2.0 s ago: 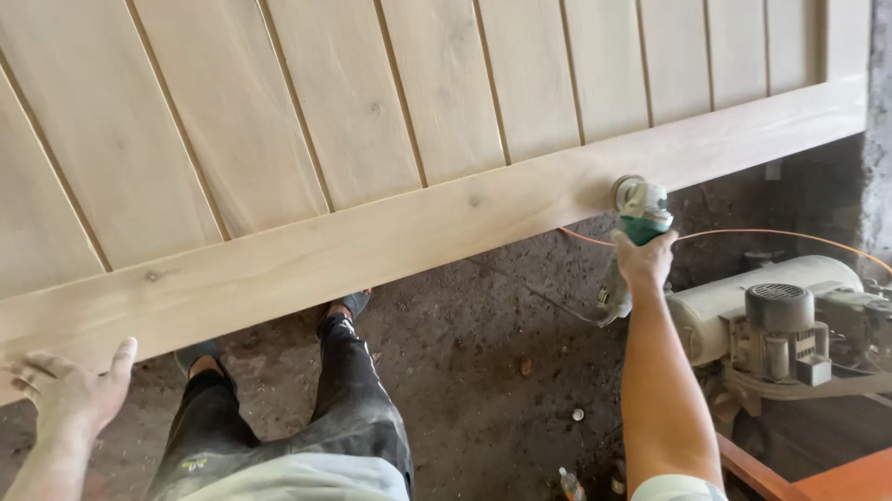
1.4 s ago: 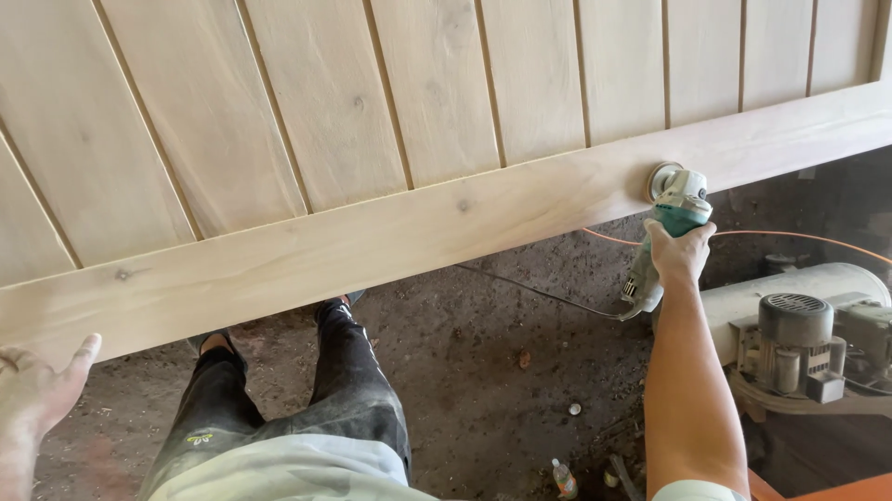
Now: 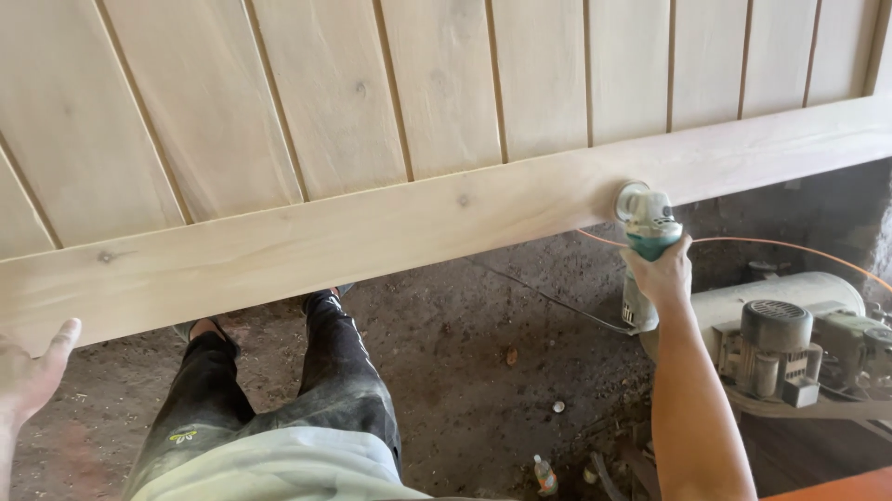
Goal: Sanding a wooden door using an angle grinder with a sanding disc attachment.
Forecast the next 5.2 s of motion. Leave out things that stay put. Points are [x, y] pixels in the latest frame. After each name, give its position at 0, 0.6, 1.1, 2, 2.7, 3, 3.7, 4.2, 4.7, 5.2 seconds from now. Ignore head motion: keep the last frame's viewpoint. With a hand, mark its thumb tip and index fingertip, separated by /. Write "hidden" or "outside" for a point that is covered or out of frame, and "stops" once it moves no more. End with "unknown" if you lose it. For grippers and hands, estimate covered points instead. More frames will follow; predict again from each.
teal and grey angle grinder with sanding disc: [651, 239] [615, 245] [532, 261] [237, 326] [0, 380] outside outside outside [342, 349] [568, 231]
left hand: [77, 323]/[43, 346] [82, 325]/outside [60, 344]/outside outside outside outside outside outside [17, 361]/outside outside
right hand: [624, 254]/[686, 232] [590, 259]/[642, 242] [509, 278]/[559, 257] [217, 353]/[271, 324] outside/[31, 371] outside outside outside [306, 358]/[365, 361] [535, 234]/[585, 246]

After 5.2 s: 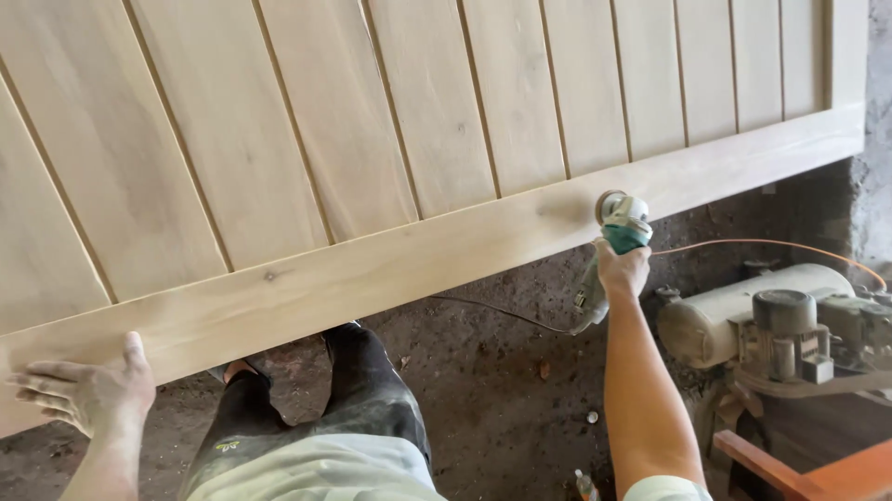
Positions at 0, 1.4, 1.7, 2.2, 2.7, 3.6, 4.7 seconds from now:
teal and grey angle grinder with sanding disc: [624, 237] [520, 240] [419, 270] [244, 328] [69, 384] outside [135, 355]
left hand: [131, 333]/[22, 366] [151, 332]/[42, 339] [136, 357]/[47, 331] outside outside outside outside
right hand: [598, 242]/[639, 249] [503, 257]/[540, 241] [402, 293]/[441, 271] [223, 357]/[274, 327] [60, 416]/[101, 374] [8, 469]/[24, 423] [120, 392]/[175, 348]

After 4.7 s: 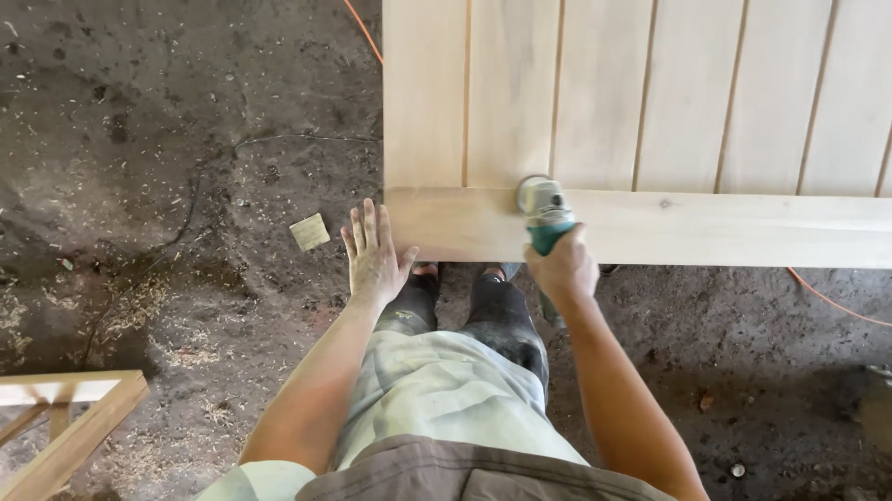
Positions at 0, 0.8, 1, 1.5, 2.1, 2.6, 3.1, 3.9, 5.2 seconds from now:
teal and grey angle grinder with sanding disc: [549, 227] [452, 250] [500, 249] [689, 263] [494, 232] [432, 233] [460, 238] [567, 238] [651, 268]
left hand: [415, 248]/[379, 206] [389, 240]/[357, 204] [430, 236]/[403, 191] [479, 246]/[461, 195] [376, 251]/[338, 224] [360, 261]/[320, 236] [408, 240]/[385, 200] [501, 239]/[477, 189] [451, 241]/[414, 195]
right hand: [531, 252]/[578, 232] [452, 277]/[477, 247] [494, 274]/[527, 250] [662, 278]/[713, 276] [481, 258]/[522, 235] [431, 265]/[458, 231] [454, 264]/[485, 237] [557, 259]/[593, 239] [622, 276]/[674, 283]

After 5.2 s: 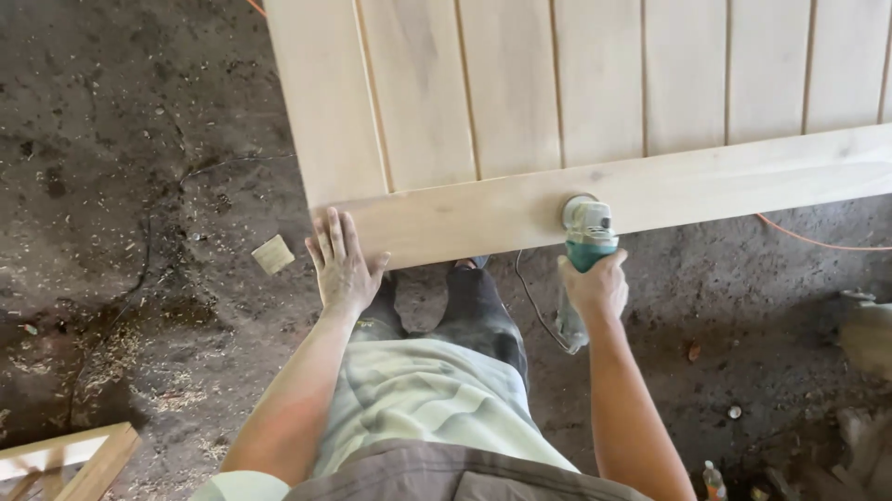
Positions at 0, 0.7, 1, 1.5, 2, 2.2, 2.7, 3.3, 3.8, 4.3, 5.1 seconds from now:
teal and grey angle grinder with sanding disc: [590, 246] [358, 270] [390, 277] [452, 267] [518, 252] [541, 250] [586, 238] [642, 231] [611, 214] [417, 243] [407, 272]
left hand: [387, 253]/[339, 213] [279, 266]/[240, 238] [316, 252]/[287, 221] [369, 252]/[344, 217] [430, 254]/[390, 207] [450, 251]/[410, 204] [480, 244]/[443, 198] [497, 242]/[459, 195] [407, 232]/[354, 200] [291, 260]/[230, 236] [298, 265]/[241, 234]
right hand: [562, 259]/[614, 257] [357, 299]/[385, 268] [399, 309]/[416, 273] [451, 294]/[478, 265] [514, 278]/[545, 249] [538, 276]/[568, 248] [583, 266]/[615, 235] [626, 257]/[666, 231] [593, 238]/[647, 220] [406, 268]/[444, 247] [395, 298]/[429, 274]

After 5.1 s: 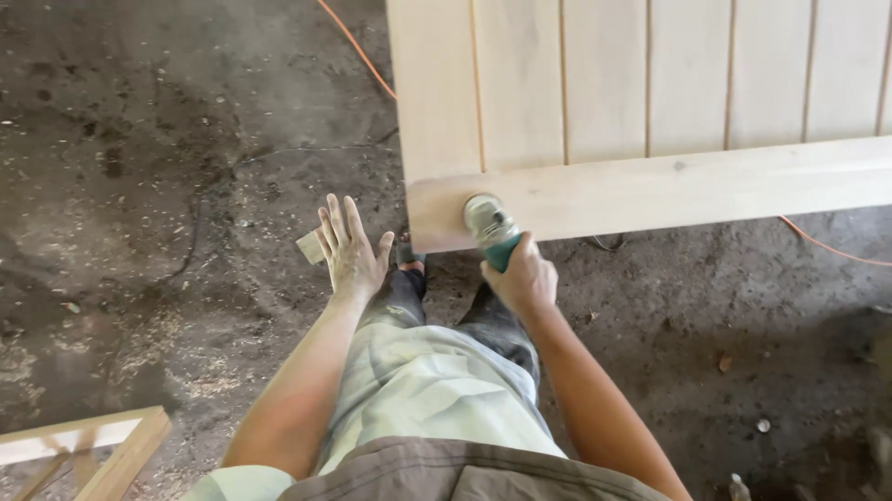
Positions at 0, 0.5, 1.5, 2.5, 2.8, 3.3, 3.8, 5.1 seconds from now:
teal and grey angle grinder with sanding disc: [498, 242] [688, 213] [451, 252] [701, 236] [670, 235] [579, 247] [489, 254] [701, 221]
left hand: [391, 231]/[341, 197] [474, 228]/[447, 183] [356, 254]/[308, 226] [497, 236]/[477, 190] [486, 241]/[469, 196] [418, 245]/[390, 205] [391, 250]/[357, 212] [600, 225]/[589, 175]
right hand: [485, 267]/[519, 245] [664, 231]/[714, 221] [451, 283]/[480, 252] [675, 250]/[724, 240] [646, 252]/[695, 243] [564, 268]/[604, 249] [482, 281]/[516, 252] [686, 242]/[724, 229]

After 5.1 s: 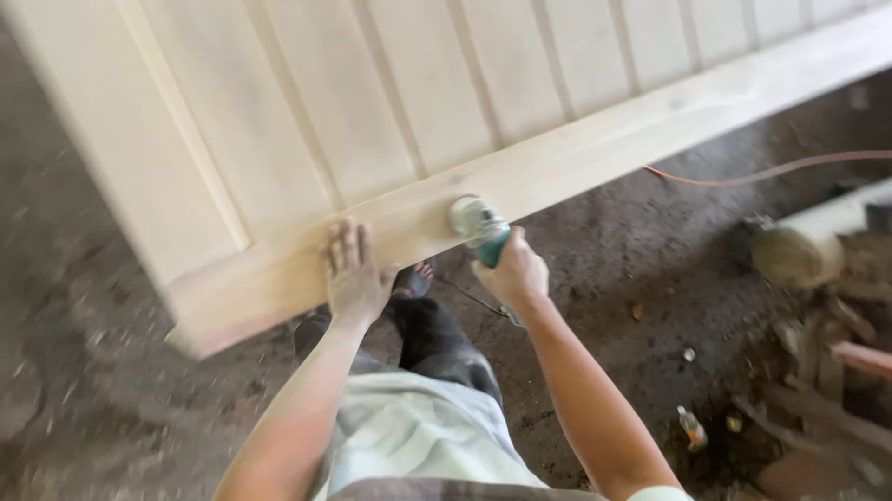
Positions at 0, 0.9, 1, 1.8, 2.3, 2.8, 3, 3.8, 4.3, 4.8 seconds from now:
teal and grey angle grinder with sanding disc: [488, 239] [633, 165] [644, 155] [386, 251] [507, 202] [561, 195] [513, 208] [598, 184] [667, 138] [515, 187]
left hand: [398, 269]/[366, 225] [532, 220]/[510, 177] [543, 220]/[519, 180] [306, 256]/[254, 254] [411, 229]/[355, 221] [461, 214]/[437, 183] [397, 225]/[352, 198] [510, 195]/[453, 175] [543, 198]/[513, 160] [432, 215]/[380, 198]
right hand: [478, 265]/[513, 240] [625, 185]/[661, 158] [638, 177]/[673, 148] [401, 271]/[412, 233] [510, 229]/[532, 194] [547, 218]/[587, 193] [512, 234]/[538, 204] [600, 206]/[622, 177] [650, 159]/[690, 136] [524, 213]/[540, 179]

